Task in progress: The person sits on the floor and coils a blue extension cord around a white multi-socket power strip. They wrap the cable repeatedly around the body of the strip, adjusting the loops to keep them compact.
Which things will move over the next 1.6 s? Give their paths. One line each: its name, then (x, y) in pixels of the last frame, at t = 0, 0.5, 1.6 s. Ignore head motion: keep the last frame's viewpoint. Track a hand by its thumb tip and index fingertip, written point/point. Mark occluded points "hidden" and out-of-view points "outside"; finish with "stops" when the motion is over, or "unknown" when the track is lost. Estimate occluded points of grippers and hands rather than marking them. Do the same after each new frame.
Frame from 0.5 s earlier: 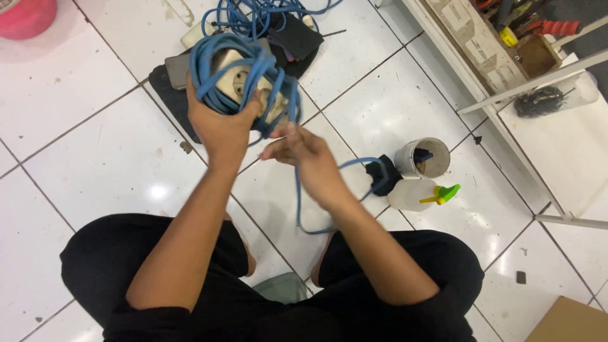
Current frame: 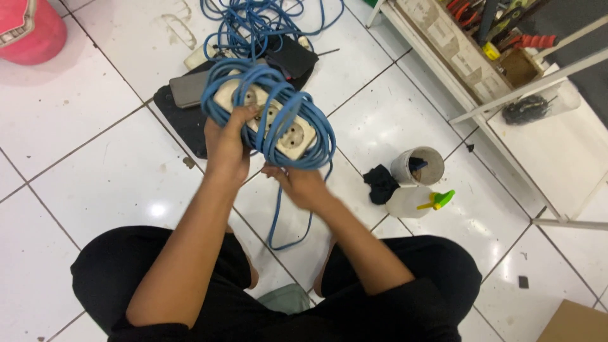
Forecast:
white power strip with blue extension cord: (267, 116) (286, 146) (292, 127)
left hand: (257, 100)/(240, 91) (292, 160)/(282, 113) (290, 110)/(271, 103)
right hand: (265, 167)/(272, 171) (336, 131)/(341, 148) (280, 156)/(270, 181)

